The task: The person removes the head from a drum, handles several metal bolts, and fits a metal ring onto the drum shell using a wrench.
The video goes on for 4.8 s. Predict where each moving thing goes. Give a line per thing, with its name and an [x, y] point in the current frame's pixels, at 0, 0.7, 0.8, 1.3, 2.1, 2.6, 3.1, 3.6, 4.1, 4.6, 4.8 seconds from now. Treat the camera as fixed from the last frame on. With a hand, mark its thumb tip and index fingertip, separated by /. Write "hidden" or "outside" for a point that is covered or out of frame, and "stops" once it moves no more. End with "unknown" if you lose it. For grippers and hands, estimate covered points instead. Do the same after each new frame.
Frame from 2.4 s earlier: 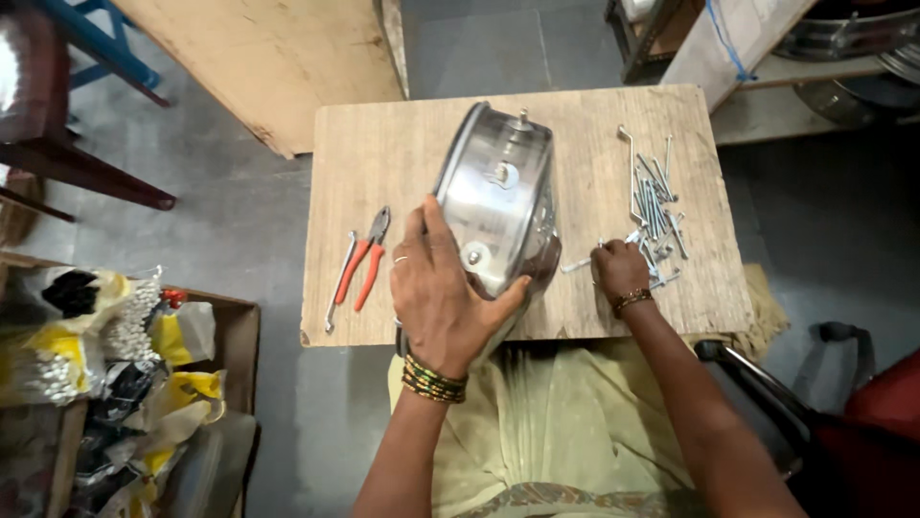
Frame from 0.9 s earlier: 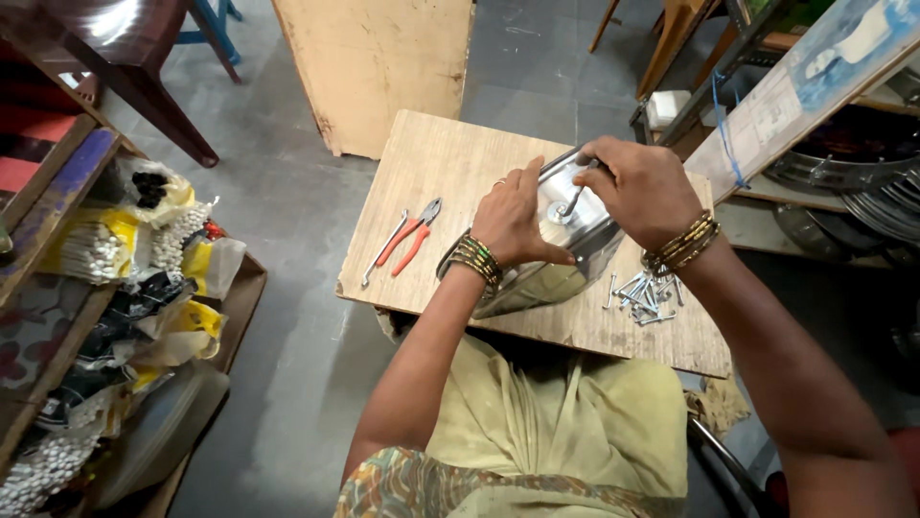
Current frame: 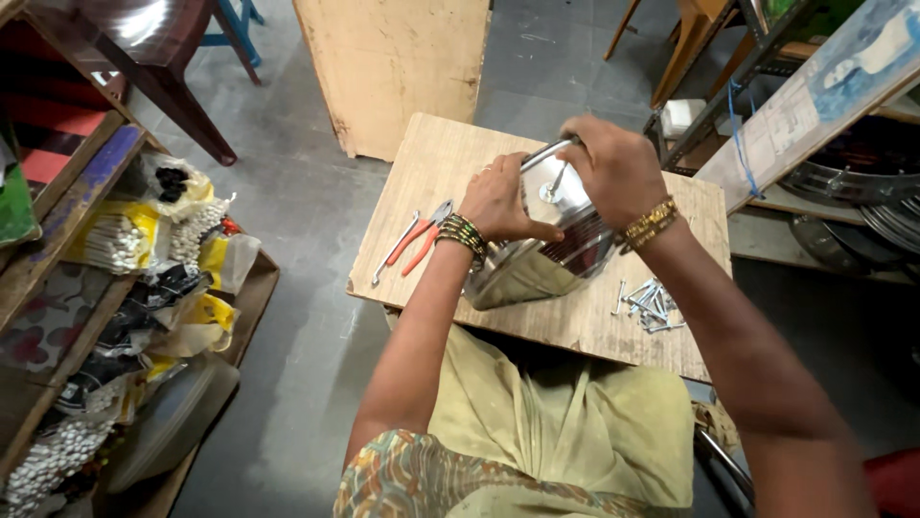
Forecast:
shiny steel drum: [546, 230] [554, 220] [551, 221] [554, 220] [552, 222] [550, 219] [573, 223] [576, 231] stops
long metal bolt: [558, 178] [572, 188] [572, 196] [562, 202] [541, 183] [551, 185] [568, 198] [575, 207] [572, 205] [578, 210] [575, 215]
left hand: [556, 238]/[523, 153] [559, 234]/[522, 155] [559, 235]/[522, 158] [567, 235]/[524, 159] [568, 239]/[515, 153] [565, 236]/[521, 151] [589, 262]/[521, 172] [595, 275]/[531, 172] [585, 249]/[533, 181] [550, 225]/[532, 182] [541, 224]/[529, 186]
right hand: [560, 149]/[569, 133] [576, 184]/[584, 177] [587, 201]/[595, 195] [569, 217]/[578, 201] [565, 204]/[579, 207] [564, 213]/[576, 199] [587, 217]/[597, 201] [595, 235]/[615, 209] [600, 225]/[609, 211] [604, 224]/[616, 213] [600, 226]/[613, 219]

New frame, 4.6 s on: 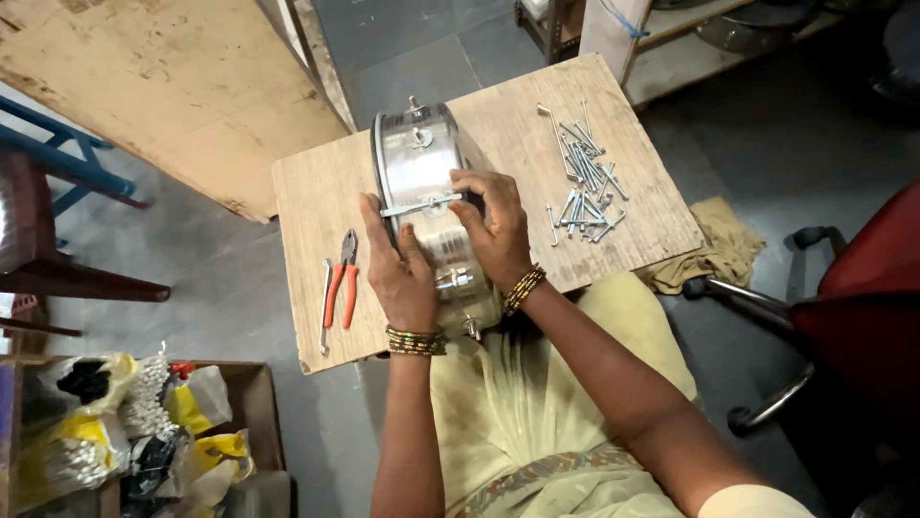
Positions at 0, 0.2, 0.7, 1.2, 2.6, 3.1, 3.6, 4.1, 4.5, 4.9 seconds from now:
left hand: [406, 233]/[365, 203] [401, 234]/[368, 205] [404, 228]/[372, 195] [407, 222]/[366, 190] [415, 221]/[383, 191] stops
right hand: [453, 203]/[457, 188] [452, 206]/[457, 193] [452, 156]/[462, 123] [455, 167]/[456, 143] [470, 175]/[477, 141] [454, 155]/[483, 107] [463, 138]/[491, 99] [465, 168]/[494, 113] [461, 176]/[496, 115] [455, 169]/[492, 111]

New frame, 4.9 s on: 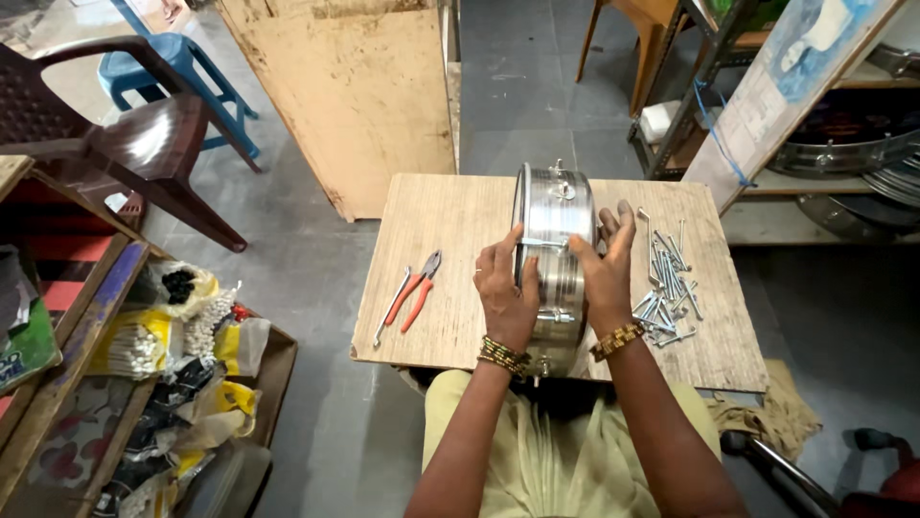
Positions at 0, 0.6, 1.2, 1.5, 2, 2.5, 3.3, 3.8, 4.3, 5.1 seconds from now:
shiny steel drum: [553, 269] [553, 268] [554, 267] [553, 267] [552, 269] [554, 269] [552, 272] [549, 275] [551, 280] [544, 288]
long metal bolt: [548, 243] [551, 242] [551, 241] [550, 242] [550, 243] [552, 244] [545, 247] [544, 248] [552, 257] [551, 284]
left hand: [532, 259]/[515, 224] [533, 261]/[517, 227] [532, 260]/[516, 227] [532, 260]/[518, 228] [532, 261]/[518, 232] [531, 262]/[519, 236] [524, 264]/[514, 238] [524, 265]/[514, 239] [521, 227]/[487, 201] [522, 239]/[510, 217]
right hand: [577, 230]/[622, 197] [583, 216]/[622, 191] [571, 249]/[577, 238] [573, 252]/[579, 236] [576, 246]/[576, 239] [568, 250]/[575, 238] [565, 247]/[566, 240] [562, 249]/[564, 238] [564, 263]/[566, 252] [559, 290]/[562, 276]

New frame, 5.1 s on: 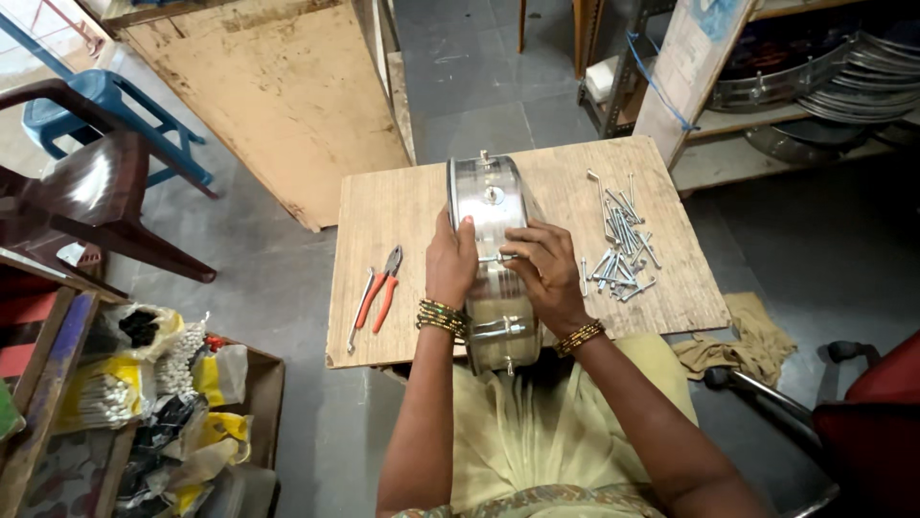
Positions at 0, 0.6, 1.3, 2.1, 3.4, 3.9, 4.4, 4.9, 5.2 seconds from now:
shiny steel drum: [494, 262] [497, 263] [505, 263] [512, 248] [516, 265] [519, 275] [525, 279] stops
long metal bolt: [497, 258] [497, 263] [499, 286] [501, 281] [515, 279] [522, 304] [532, 312] stops
long metal bolt: hidden hidden hidden hidden [620, 240] [555, 232] [560, 246] [553, 242] [545, 234]
left hand: [467, 219]/[453, 201] [468, 224]/[457, 206] [471, 244]/[460, 220] [477, 233]/[469, 212] [488, 237]/[475, 207] [498, 259]/[483, 223] [513, 262]/[498, 224] stops
right hand: [506, 262]/[506, 248] [509, 268]/[507, 255] [634, 262]/[634, 251] [611, 279]/[611, 275] [653, 230]/[654, 224] [563, 219]/[579, 215] [558, 224]/[590, 222] [547, 218]/[579, 216] [528, 210]/[555, 208]

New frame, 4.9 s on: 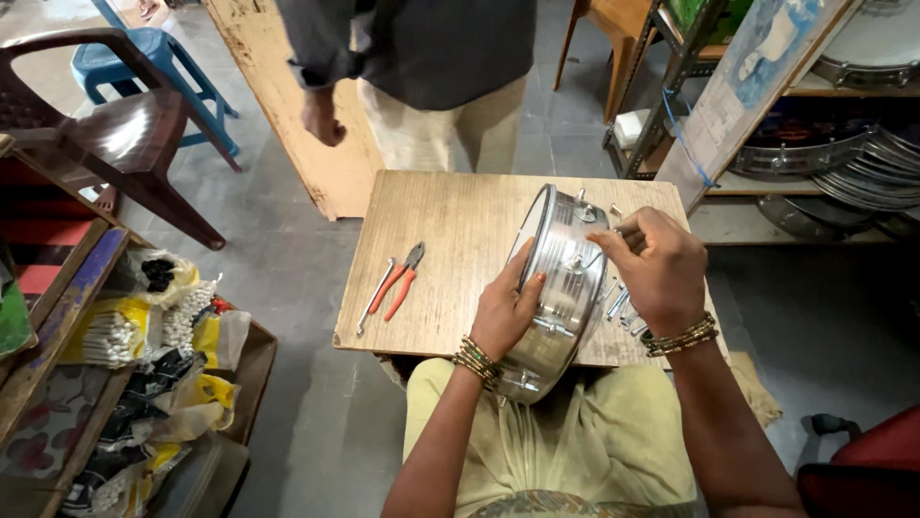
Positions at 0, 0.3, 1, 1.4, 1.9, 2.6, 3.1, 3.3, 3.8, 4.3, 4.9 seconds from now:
long metal bolt: [553, 327] [555, 327] [542, 316] [550, 321] [550, 322] [546, 317] [547, 316] [550, 316] [553, 325] [549, 325] [538, 315]
long metal bolt: [594, 258] [588, 249] [570, 256] [554, 251] [554, 253] [549, 247] [552, 246] [555, 246] [564, 253] [560, 256] [544, 246]
left hand: [541, 276]/[530, 238] [542, 277]/[531, 238] [526, 267]/[514, 229] [540, 265]/[512, 213] [537, 273]/[511, 223] [530, 268]/[512, 223] [531, 268]/[513, 223] [533, 267]/[519, 224] [539, 273]/[531, 229] [534, 272]/[524, 226] [520, 266]/[507, 221]
right hand: [592, 234]/[624, 238] [576, 224]/[602, 226] [591, 272]/[595, 259] [583, 263]/[587, 252] [583, 264]/[592, 256] [577, 260]/[584, 247] [578, 261]/[583, 248] [584, 262]/[588, 251] [601, 224]/[603, 207] [601, 244]/[605, 224] [572, 257]/[576, 248]

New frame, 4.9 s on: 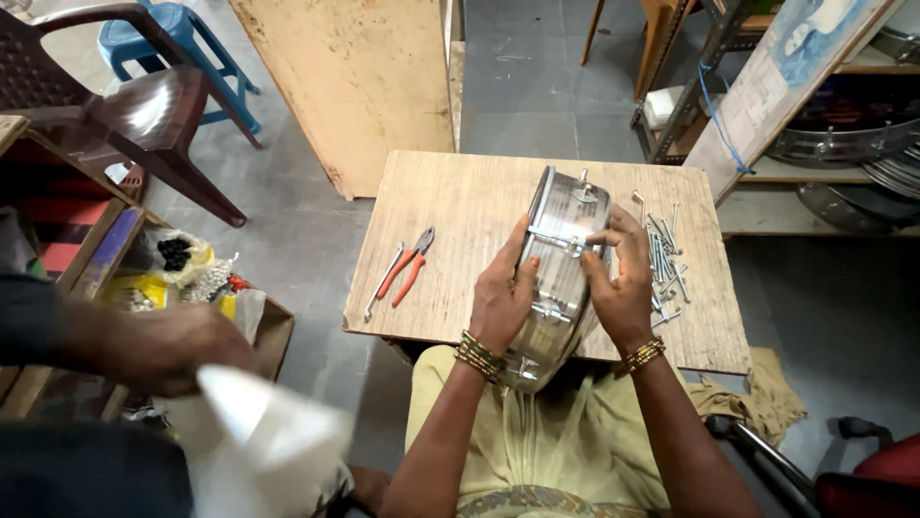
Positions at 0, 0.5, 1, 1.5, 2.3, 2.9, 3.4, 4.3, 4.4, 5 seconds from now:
long metal bolt: [559, 240] [558, 240] [555, 241] [549, 245] [542, 249] [541, 242] [545, 240] stops
left hand: [532, 261]/[520, 213] [531, 263]/[518, 217] [532, 261]/[515, 223] [525, 267]/[511, 232] [519, 274]/[499, 238] [521, 268]/[500, 232] [526, 268]/[505, 231] [530, 273]/[509, 233] stops
right hand: [588, 252]/[593, 243] [592, 248]/[594, 238] [585, 248]/[589, 243] [590, 233]/[597, 220] [578, 234]/[606, 201] [570, 245]/[571, 242] [575, 251]/[581, 238] [577, 256]/[580, 244] stops

